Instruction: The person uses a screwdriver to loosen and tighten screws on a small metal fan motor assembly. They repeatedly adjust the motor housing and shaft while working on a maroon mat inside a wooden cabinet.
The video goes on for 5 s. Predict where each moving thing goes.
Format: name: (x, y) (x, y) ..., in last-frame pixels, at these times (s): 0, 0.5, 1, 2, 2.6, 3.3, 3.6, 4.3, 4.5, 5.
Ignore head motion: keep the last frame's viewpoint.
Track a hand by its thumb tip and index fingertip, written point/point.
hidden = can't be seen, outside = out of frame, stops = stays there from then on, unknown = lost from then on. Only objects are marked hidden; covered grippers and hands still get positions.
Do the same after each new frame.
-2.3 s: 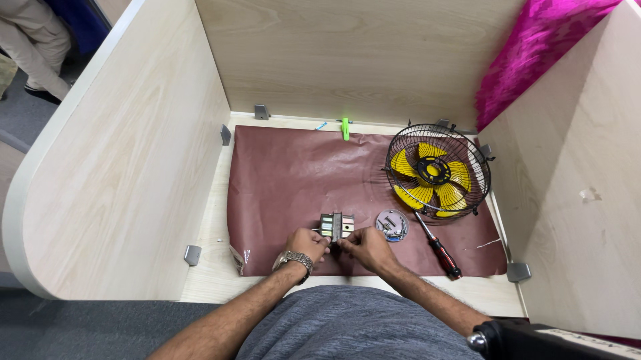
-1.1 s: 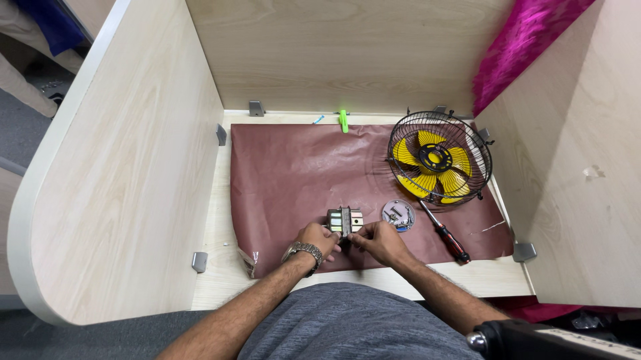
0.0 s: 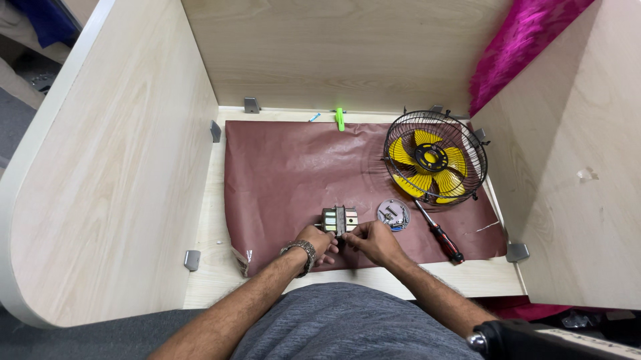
left hand: (332, 233)/(335, 244) (333, 233)/(334, 246) (331, 235)/(325, 243) (330, 236)/(316, 236) (323, 253)/(315, 255) (318, 255)/(320, 253) (319, 244)/(318, 242) (335, 223)/(332, 221) stops

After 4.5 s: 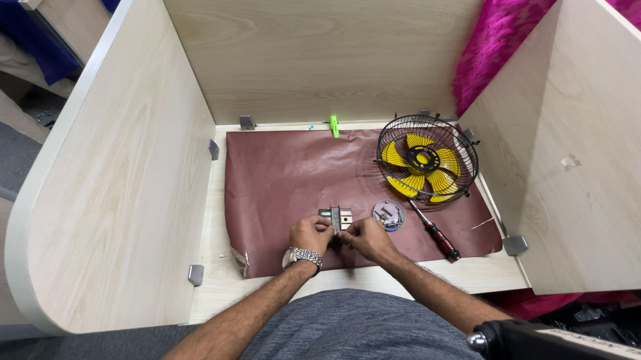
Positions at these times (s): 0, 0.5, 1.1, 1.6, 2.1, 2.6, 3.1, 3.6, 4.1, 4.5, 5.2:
left hand: (332, 226)/(328, 223) (330, 228)/(326, 225) (327, 233)/(325, 230) (328, 232)/(326, 230) (327, 234)/(319, 230) (327, 234)/(314, 226) (328, 233)/(315, 231) (328, 234)/(312, 217) (328, 234)/(312, 222) (327, 232)/(318, 215) (327, 232)/(310, 223)

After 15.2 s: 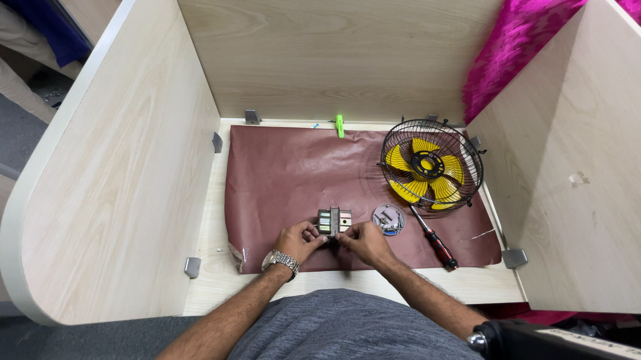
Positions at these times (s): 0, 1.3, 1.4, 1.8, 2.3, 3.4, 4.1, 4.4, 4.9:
left hand: (322, 240)/(314, 239) (326, 241)/(328, 235) stops
right hand: (337, 238)/(344, 242) (339, 237)/(345, 242) (339, 237)/(345, 242) (339, 236)/(345, 240) (340, 237)/(346, 241) (338, 236)/(344, 241) (338, 237)/(345, 244) (387, 227)/(390, 228) (425, 241)/(430, 233)

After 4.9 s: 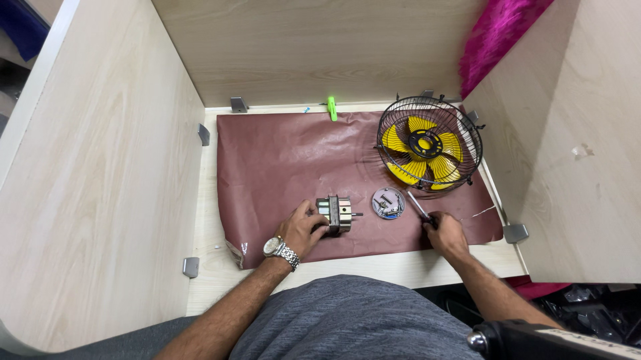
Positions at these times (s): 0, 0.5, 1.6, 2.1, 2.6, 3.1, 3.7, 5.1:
red and black screwdriver: (428, 218) (394, 245) (380, 235) (381, 236) (380, 235) (383, 221) (381, 228) (387, 221)
left hand: (326, 230)/(323, 224) (327, 231)/(325, 199) (328, 231)/(324, 200) (328, 231)/(325, 199) (327, 229)/(326, 198) (325, 229)/(324, 199) stops
right hand: (425, 225)/(429, 217) (395, 254)/(390, 240) (384, 243)/(377, 229) (383, 243)/(376, 229) (382, 243)/(375, 229) (388, 227)/(383, 215) (386, 231)/(384, 220) (407, 219)/(415, 224)

